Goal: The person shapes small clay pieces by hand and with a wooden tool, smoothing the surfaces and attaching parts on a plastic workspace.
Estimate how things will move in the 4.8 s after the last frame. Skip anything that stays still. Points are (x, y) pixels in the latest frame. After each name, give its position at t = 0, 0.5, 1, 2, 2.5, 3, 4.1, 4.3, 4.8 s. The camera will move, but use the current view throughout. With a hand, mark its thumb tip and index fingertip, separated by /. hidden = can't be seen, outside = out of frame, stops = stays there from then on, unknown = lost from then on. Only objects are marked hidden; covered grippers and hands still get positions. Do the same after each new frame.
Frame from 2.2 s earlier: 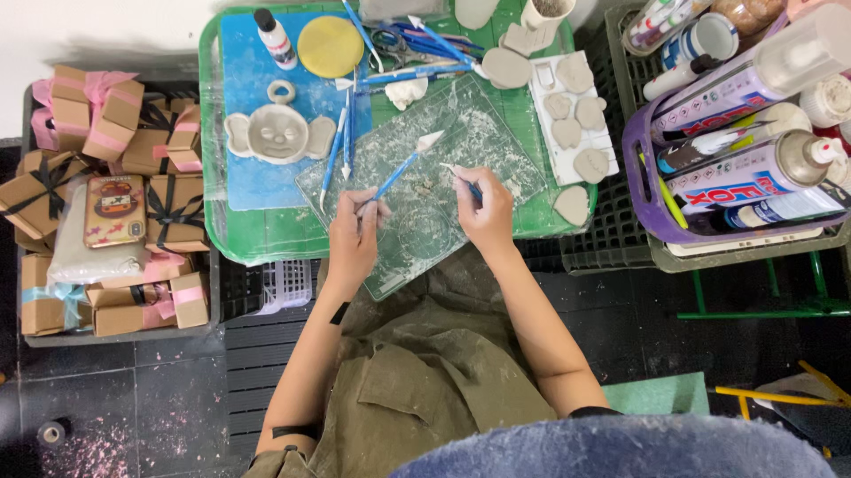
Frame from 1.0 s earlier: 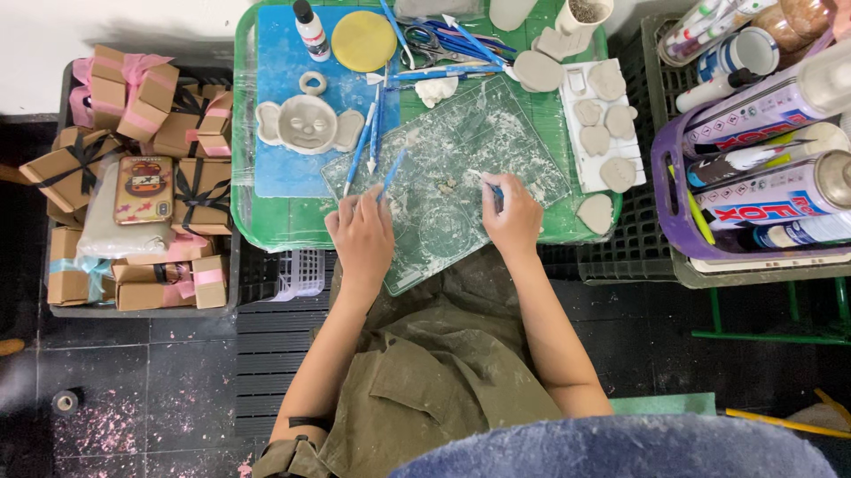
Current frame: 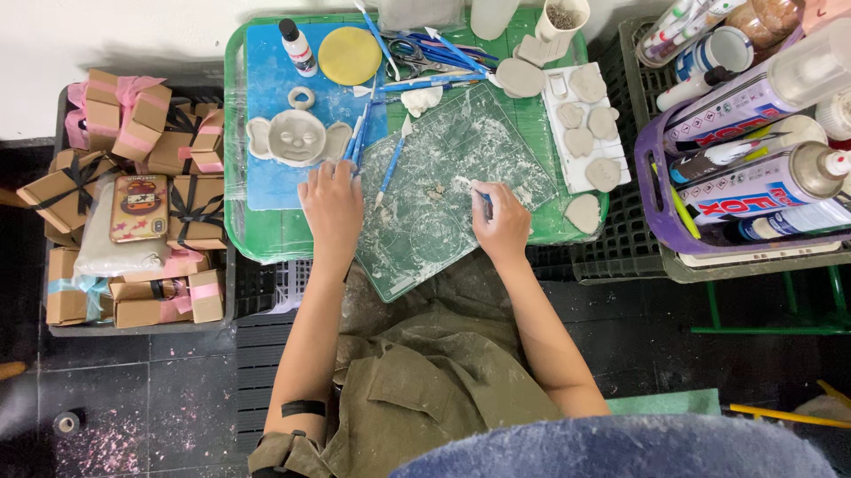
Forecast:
blue sculpting tool with curved white tip: (484, 199) (483, 199) (487, 197) (487, 197) (495, 194) (471, 204) (467, 192) (473, 179) (458, 195)
pointed wooden modeling tool: hidden hidden hidden hidden (407, 137) (420, 183) (437, 160) stops
left hand: (358, 181)/(350, 168) (316, 131)/(314, 124) (382, 84)/(389, 82) (405, 67)/(398, 69) (394, 146)/(406, 156) (411, 210)/(431, 199) (433, 197)/(439, 186) (432, 195)/(437, 182) (435, 191)/(437, 177)
right hand: (473, 192)/(475, 185) (474, 193)/(475, 185) (479, 192)/(480, 184) (479, 188)/(480, 181) (485, 188)/(486, 179) (461, 200)/(459, 192) (452, 184)/(449, 173) (460, 171)/(451, 160) (448, 186)/(441, 178)

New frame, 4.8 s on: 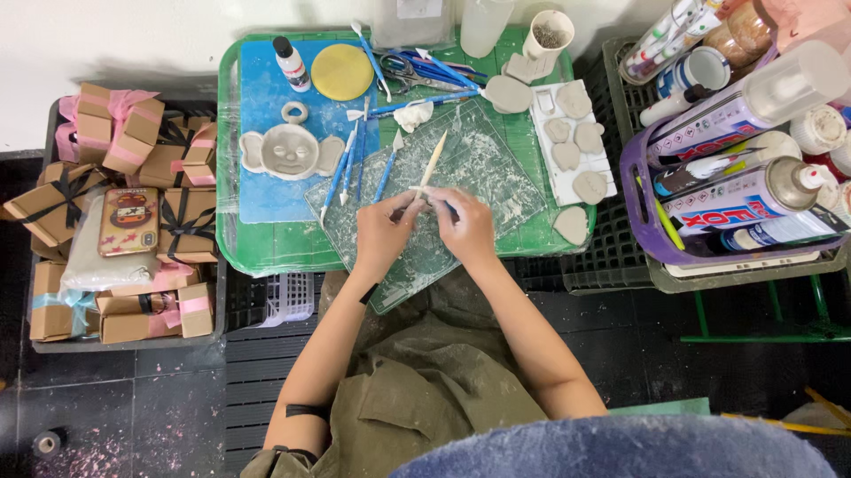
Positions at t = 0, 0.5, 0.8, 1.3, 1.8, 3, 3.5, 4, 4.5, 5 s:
blue sculpting tool with curved white tip: (445, 206) (456, 193) (458, 190) (452, 203) (454, 203) (453, 196) (448, 199) (466, 185) (455, 202) (452, 206)
right hand: (435, 198)/(428, 190) (442, 185)/(437, 176) (444, 184)/(439, 175) (442, 194)/(438, 185) (445, 194)/(438, 184) (441, 189)/(435, 183) (433, 190)/(425, 184) (453, 179)/(448, 169) (442, 193)/(435, 185) (439, 196)/(433, 192)

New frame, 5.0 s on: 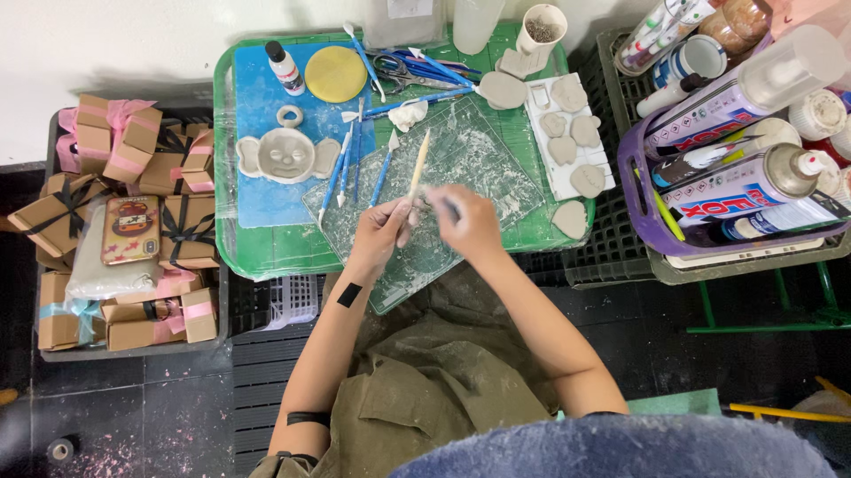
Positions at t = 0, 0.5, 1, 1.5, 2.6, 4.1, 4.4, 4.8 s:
blue sculpting tool with curved white tip: (448, 207) (478, 187) (436, 203) (431, 208) (440, 230) (466, 217) (443, 230) (456, 218)
pointed wooden modeling tool: (418, 171) (405, 168) (403, 185) (370, 207) (405, 208) (411, 200) stops
left hand: (407, 205)/(423, 206) (399, 206)/(414, 205) (404, 212)/(409, 201) (368, 214)/(370, 202) (392, 238)/(395, 224) (392, 233)/(390, 215) (395, 235)/(391, 215) (393, 233)/(405, 228)
right hand: (435, 198)/(428, 194) (462, 179)/(457, 171) (417, 207)/(414, 199) (412, 213)/(415, 195) (430, 222)/(429, 223) (455, 209)/(453, 204) (431, 222)/(431, 221) (443, 210)/(440, 200)

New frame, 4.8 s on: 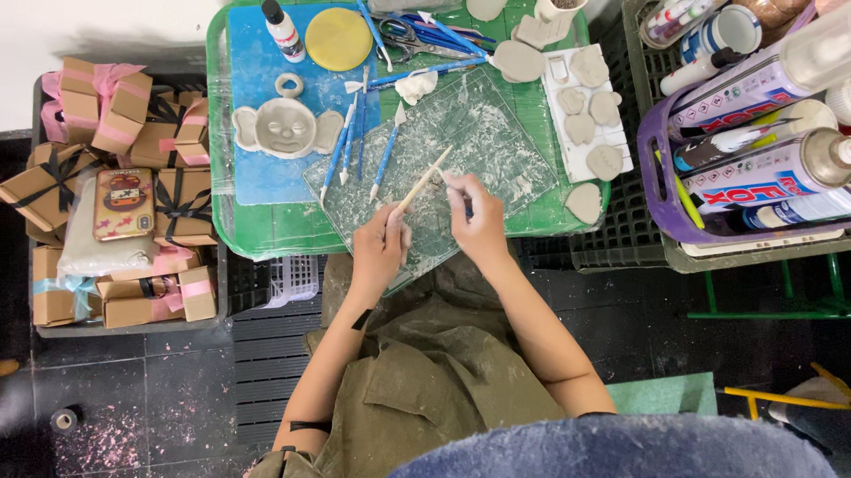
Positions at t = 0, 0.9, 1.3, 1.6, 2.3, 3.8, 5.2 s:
blue sculpting tool with curved white tip: (464, 199) (447, 218) (449, 219) (476, 188) (464, 201) (478, 187) (463, 207)
left hand: (398, 213)/(411, 209) (403, 210)/(414, 207) (400, 207)/(414, 205) (394, 207)/(414, 218) (397, 211)/(414, 232) (390, 207)/(393, 240) (403, 223)/(408, 248)
right hand: (451, 190)/(448, 180) (432, 208)/(424, 197) (436, 210)/(431, 202) (462, 180)/(458, 171) (447, 188)/(438, 180) (464, 178)/(457, 164) (446, 199)/(437, 192)

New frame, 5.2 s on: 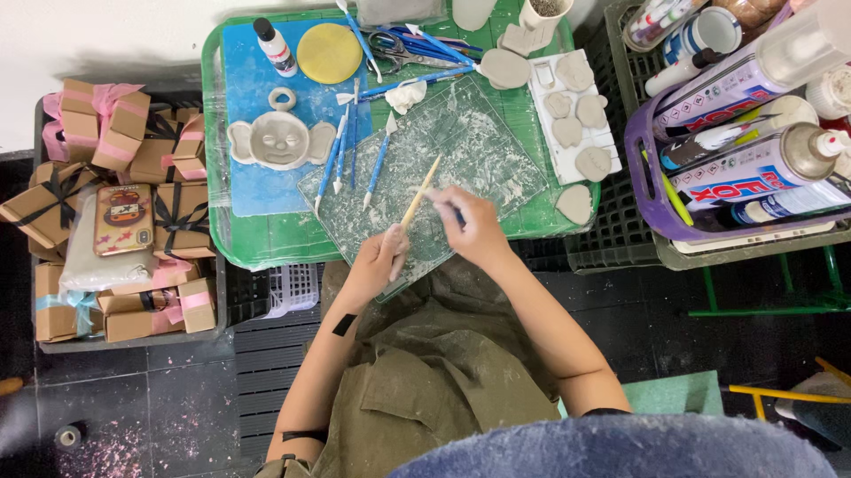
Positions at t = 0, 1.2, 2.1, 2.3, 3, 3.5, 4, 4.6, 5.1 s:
blue sculpting tool with curved white tip: (455, 212) (436, 242) (471, 212) (456, 218) (441, 241) (445, 233) (460, 220) (466, 172) (446, 176)
pointed wooden modeling tool: (419, 195) (408, 184) (415, 189) (413, 186) (415, 186) (406, 209) (397, 203) (325, 206) (344, 167)
left hand: (397, 230)/(403, 255) (380, 213)/(383, 246) (403, 222)/(396, 220) (405, 230)/(412, 228) (402, 227)/(411, 226) (410, 241)/(419, 234) (390, 222)/(388, 221) (318, 229)/(316, 220) (368, 195)/(359, 181)
right hand: (438, 206)/(429, 198) (422, 239)/(411, 230) (456, 205)/(452, 195) (441, 215)/(435, 203) (427, 237)/(419, 227) (430, 225)/(427, 218) (444, 217)/(436, 207) (459, 171)/(453, 163) (433, 175)/(429, 173)

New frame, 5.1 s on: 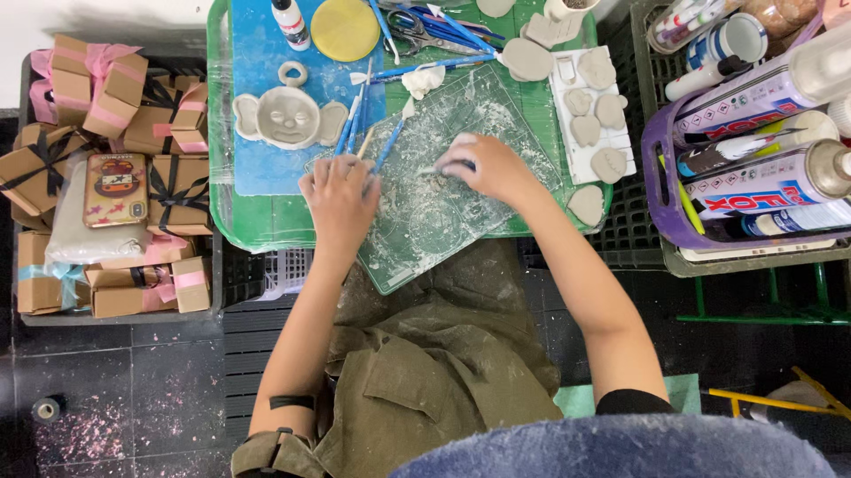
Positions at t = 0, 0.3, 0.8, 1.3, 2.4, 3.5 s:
blue sculpting tool with curved white tip: (459, 165) (447, 133) (477, 163) (497, 169) (510, 186) (475, 205)
left hand: (378, 179)/(370, 164) (363, 147)/(354, 146) (403, 209)/(369, 168) (415, 219)/(386, 167) (422, 241)/(386, 185) (422, 225)/(395, 180)
right hand: (446, 162)/(442, 160) (436, 140)/(432, 136) (473, 160)/(463, 153) (487, 173)/(481, 167) (507, 182)/(503, 172) (482, 206)/(476, 199)

